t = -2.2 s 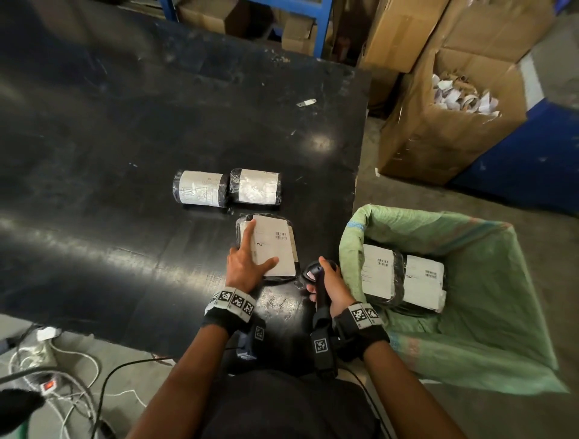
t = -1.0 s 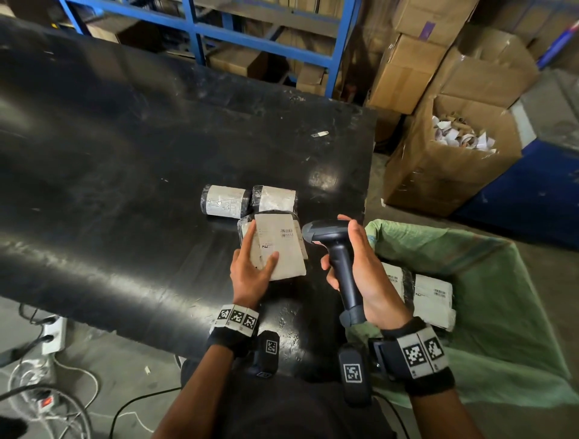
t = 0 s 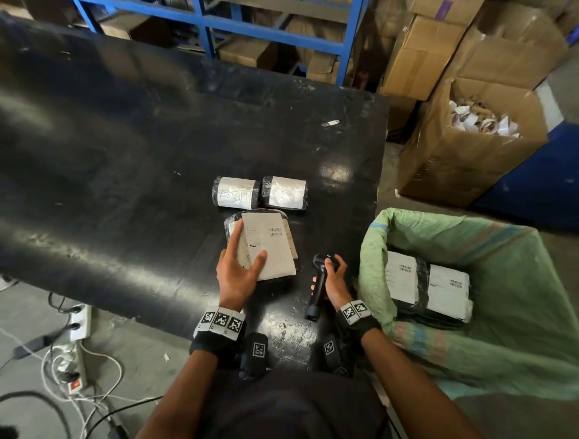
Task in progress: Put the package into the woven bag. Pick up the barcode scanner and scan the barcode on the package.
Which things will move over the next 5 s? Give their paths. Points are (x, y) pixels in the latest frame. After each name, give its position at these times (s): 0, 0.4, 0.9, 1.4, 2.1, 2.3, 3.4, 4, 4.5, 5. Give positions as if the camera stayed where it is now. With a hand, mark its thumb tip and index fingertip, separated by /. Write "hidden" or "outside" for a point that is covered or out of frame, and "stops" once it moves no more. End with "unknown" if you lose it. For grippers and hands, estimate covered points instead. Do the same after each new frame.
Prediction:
black handheld barcode scanner: (319, 281) (313, 288) (313, 288) (313, 288) (313, 288) (313, 288) (326, 288) (335, 250) (354, 241) (353, 243)
flat rectangular package with white label: (263, 244) (305, 241) (380, 248) (469, 269) (450, 288) (453, 287) (460, 288) stops
black cylindrical package with white label: (235, 193) (235, 193) (235, 193) (235, 193) (235, 193) (235, 193) (236, 193) (229, 201) (270, 219) (269, 224)
left hand: (265, 253)/(240, 223) (306, 247)/(284, 213) (371, 256)/(360, 219) (406, 274)/(391, 243) (396, 284)/(391, 247) (400, 282)/(394, 249) (228, 209)/(235, 174) (237, 214)/(217, 190) (274, 240)/(251, 214) (277, 243)/(252, 215)
right hand: (325, 260)/(332, 255) (335, 246)/(347, 222) (403, 258)/(418, 233) (488, 267)/(495, 248) (462, 298)/(479, 274) (463, 291)/(479, 273) (314, 273)/(331, 254) (332, 211)/(324, 210) (365, 204)/(345, 196) (365, 208)/(345, 201)

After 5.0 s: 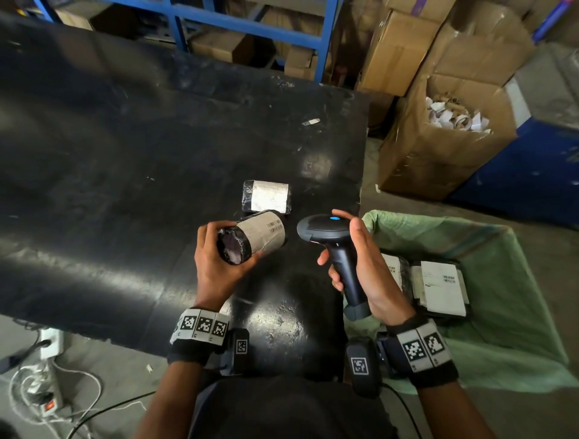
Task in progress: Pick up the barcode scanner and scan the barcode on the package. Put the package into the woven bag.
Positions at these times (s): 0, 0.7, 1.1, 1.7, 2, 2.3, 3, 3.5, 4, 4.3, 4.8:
black handheld barcode scanner: (339, 252) (294, 284) (289, 291) (289, 291) (289, 291) (289, 291) (289, 291) (298, 294) (309, 290) (332, 275) (355, 268)
black cylindrical package with white label: (252, 237) (234, 258) (269, 259) (380, 267) (415, 260) (394, 250) stops
black cylindrical package with white label: (267, 196) (267, 196) (267, 196) (267, 196) (267, 196) (267, 196) (267, 196) (266, 199) (264, 208) (263, 216) (273, 238)
left hand: (261, 256)/(234, 228) (246, 276)/(213, 250) (267, 274)/(244, 243) (365, 277)/(355, 242) (391, 274)/(373, 241) (386, 281)/(371, 247) (320, 219)/(314, 195) (253, 202)/(248, 172) (258, 226)/(248, 198) (265, 236)/(243, 211) (272, 262)/(254, 226)
right hand: (352, 222)/(331, 213) (303, 259)/(309, 261) (306, 276)/(319, 227) (401, 294)/(404, 246) (429, 282)/(430, 246) (404, 268)/(409, 240) (379, 236)/(388, 223) (299, 267)/(314, 257) (302, 261)/(308, 249) (334, 237)/(324, 235) (369, 232)/(347, 225)

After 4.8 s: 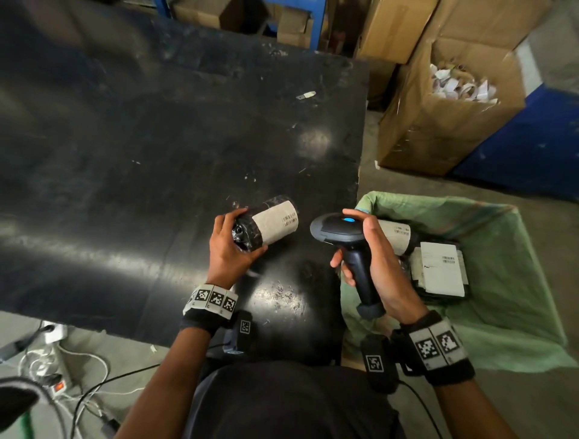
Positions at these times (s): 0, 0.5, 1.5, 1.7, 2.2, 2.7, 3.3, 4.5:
black handheld barcode scanner: (353, 253) (354, 254) (294, 263) (288, 272) (288, 272) (288, 272) (288, 272) (298, 267)
black cylindrical package with white label: (267, 224) (267, 231) (243, 246) (268, 247) (357, 261) (454, 247) (445, 243) (432, 223)
left hand: (266, 250)/(246, 213) (268, 257)/(246, 221) (242, 272)/(218, 234) (258, 275)/(243, 232) (335, 285)/(334, 236) (397, 256)/(377, 224) (382, 263)/(372, 227) (241, 247)/(235, 225)
right hand: (367, 220)/(343, 212) (365, 224)/(342, 215) (301, 240)/(317, 225) (299, 273)/(308, 216) (373, 293)/(380, 238) (471, 271)/(470, 232) (457, 260)/(468, 230) (300, 239)/(312, 232)

